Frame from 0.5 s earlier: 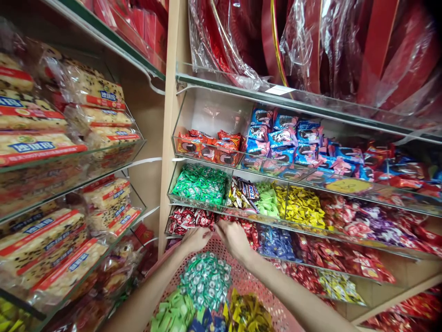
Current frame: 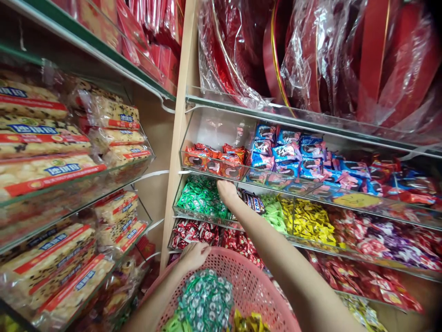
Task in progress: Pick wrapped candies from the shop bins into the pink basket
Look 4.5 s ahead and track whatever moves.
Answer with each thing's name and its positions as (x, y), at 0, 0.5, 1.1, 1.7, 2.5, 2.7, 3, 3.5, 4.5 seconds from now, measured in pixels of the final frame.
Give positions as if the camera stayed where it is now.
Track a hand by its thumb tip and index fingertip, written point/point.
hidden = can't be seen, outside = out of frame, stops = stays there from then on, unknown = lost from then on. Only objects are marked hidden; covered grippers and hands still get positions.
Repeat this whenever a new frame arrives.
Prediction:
pink plastic basket: (217, 307) (211, 294) (212, 295) (214, 299) (221, 323) (222, 328) outside outside (221, 331)
green and white wrapped candy: hidden hidden hidden hidden (223, 244) (228, 251) (235, 256) hidden hidden
left hand: (210, 247)/(207, 255) (205, 247)/(203, 255) (204, 245)/(203, 253) (207, 244)/(205, 252) (219, 247)/(216, 251) (221, 251)/(220, 252) (222, 246)/(219, 253) (223, 250)/(219, 256) (218, 250)/(216, 257)
right hand: (221, 187)/(216, 184) (216, 190)/(212, 180) (214, 193)/(207, 190) (214, 191)/(208, 190) (232, 249)/(228, 250) (235, 256)/(233, 251) (240, 261)/(235, 251) (245, 297)/(236, 292) (235, 286)/(231, 278)

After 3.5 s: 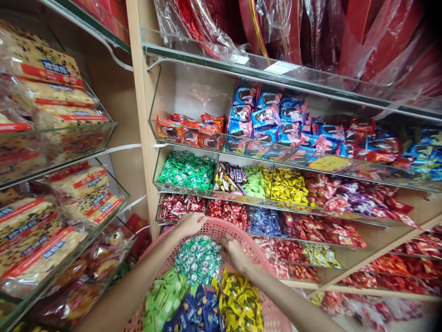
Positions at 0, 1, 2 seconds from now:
pink plastic basket: (207, 288) (204, 279) (198, 264)
left hand: (206, 218)/(203, 223) (202, 219)/(200, 225) (191, 219)/(191, 225)
right hand: (226, 252)/(218, 250) (217, 246)/(214, 240) (189, 171)/(185, 169)

